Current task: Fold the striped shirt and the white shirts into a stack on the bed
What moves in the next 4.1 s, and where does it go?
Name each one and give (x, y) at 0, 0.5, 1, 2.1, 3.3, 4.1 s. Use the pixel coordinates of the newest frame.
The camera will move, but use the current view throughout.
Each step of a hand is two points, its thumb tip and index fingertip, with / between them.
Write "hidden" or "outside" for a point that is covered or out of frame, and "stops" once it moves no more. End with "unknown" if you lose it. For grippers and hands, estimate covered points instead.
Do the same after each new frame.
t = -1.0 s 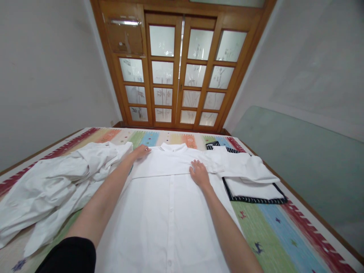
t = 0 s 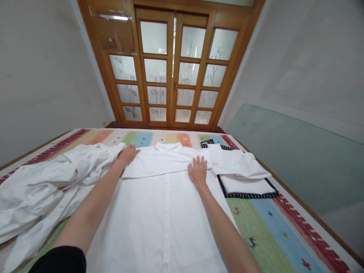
white collared button-up shirt: (167, 200) (167, 203) (168, 208) (168, 213) (169, 211) (169, 214)
left hand: (138, 150)/(135, 149) (143, 178)/(141, 167) (123, 177)/(134, 169) (126, 173)/(124, 175) (147, 170)/(144, 163) (147, 172)/(142, 159)
right hand: (191, 165)/(193, 159) (191, 166)/(192, 162) (189, 171)/(185, 163) (190, 169)/(192, 162) (239, 169)/(249, 166) (186, 179)/(172, 165)

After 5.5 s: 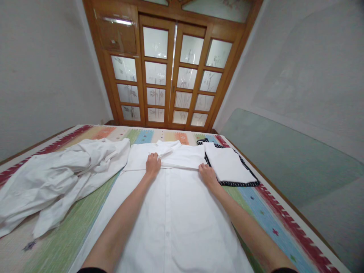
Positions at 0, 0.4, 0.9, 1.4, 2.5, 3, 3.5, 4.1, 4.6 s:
left hand: (157, 159)/(159, 157) (146, 164)/(151, 152) (130, 158)/(126, 153) (137, 161)/(139, 154) (160, 168)/(161, 163) (159, 168)/(154, 163) (155, 167)/(150, 161) (143, 159)/(137, 153) (144, 155)/(140, 149)
right hand: (203, 170)/(200, 168) (203, 166)/(199, 163) (202, 166)/(198, 159) unknown

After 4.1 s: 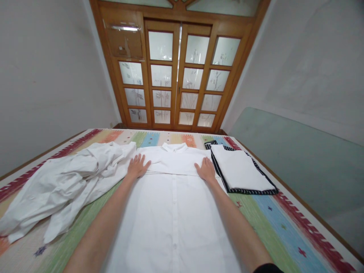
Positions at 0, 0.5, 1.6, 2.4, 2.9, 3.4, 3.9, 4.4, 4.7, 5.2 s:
left hand: (149, 162)/(143, 156) (150, 159)/(146, 152) (149, 155)/(142, 151) (148, 155)/(140, 151) (148, 155)/(140, 151) (148, 155)/(140, 151) (148, 155)/(140, 150) (147, 155)/(140, 151) (147, 157)/(147, 155) (150, 166)/(146, 159)
right hand: (196, 164)/(205, 159) (196, 160)/(203, 155) (195, 157)/(205, 153) (202, 153)/(203, 153) (204, 152)/(205, 152) (206, 152)/(205, 152) (197, 153)/(198, 150) (196, 157)/(202, 153) (195, 158)/(196, 154) (192, 169)/(196, 162)

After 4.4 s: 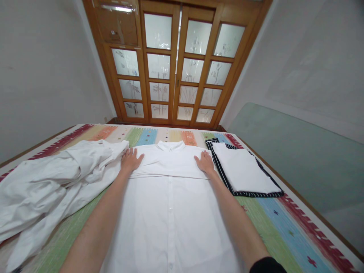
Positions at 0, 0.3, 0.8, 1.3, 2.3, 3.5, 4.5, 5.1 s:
white collared button-up shirt: (171, 199) (171, 201) (171, 209) (172, 216) (174, 233) (172, 229) (172, 228) (171, 198)
left hand: (142, 155)/(135, 150) (142, 157)/(143, 155) (145, 167)/(142, 159) (133, 203)/(134, 187) (83, 254)/(96, 229) (105, 213)/(99, 216) unknown
right hand: (196, 157)/(203, 153) (195, 158)/(196, 153) (193, 171)/(196, 162) (214, 214)/(212, 195) (248, 238)/(235, 219) (229, 202)/(230, 206) (248, 239)/(241, 214) (229, 191)/(226, 179)

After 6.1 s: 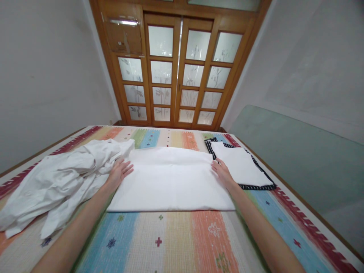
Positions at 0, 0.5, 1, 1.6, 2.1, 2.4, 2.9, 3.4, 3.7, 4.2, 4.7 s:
left hand: (129, 163)/(126, 161) (123, 185)/(120, 182) (125, 188)/(120, 196) (122, 192)/(118, 200) (121, 195)/(115, 201) (122, 196)/(114, 205) (122, 199)/(112, 210) (121, 207)/(107, 218) (121, 208)/(107, 219) (116, 210)/(109, 218) (118, 207)/(113, 201)
right hand: (212, 163)/(213, 159) (221, 185)/(221, 178) (223, 191)/(225, 192) (225, 196)/(231, 203) (231, 205)/(239, 208) (229, 204)/(233, 206) (232, 207)/(239, 213) (235, 213)/(241, 218) (235, 210)/(240, 216) (233, 206)/(238, 214) (233, 204)/(237, 203)

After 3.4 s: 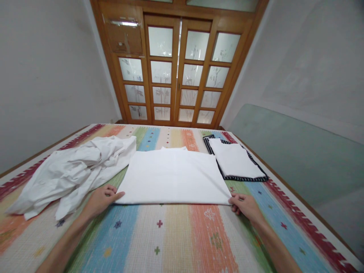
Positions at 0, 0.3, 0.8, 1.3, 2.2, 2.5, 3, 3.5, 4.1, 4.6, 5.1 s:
white collared button-up shirt: (173, 176) (173, 176) (173, 176) (173, 177) (173, 176) (173, 176) (172, 177) (173, 176) (177, 182) (174, 187) (174, 186)
left hand: (126, 194)/(113, 204) (126, 195)/(114, 205) (122, 196)/(115, 204) (123, 195)/(118, 190) (154, 188)/(152, 174) (160, 184)/(156, 173) (186, 197)/(187, 182) (183, 196)/(186, 182) (160, 196)/(167, 184) (149, 171)/(146, 160) (154, 171)/(149, 160)
right hand: (229, 200)/(234, 204) (229, 198)/(233, 203) (227, 194)/(232, 202) (227, 192)/(231, 192) (197, 184)/(198, 171) (189, 177)/(189, 168) (170, 160)/(169, 154) (170, 154)/(172, 149) (182, 160)/(187, 147) (197, 170)/(204, 156) (200, 172)/(200, 162)

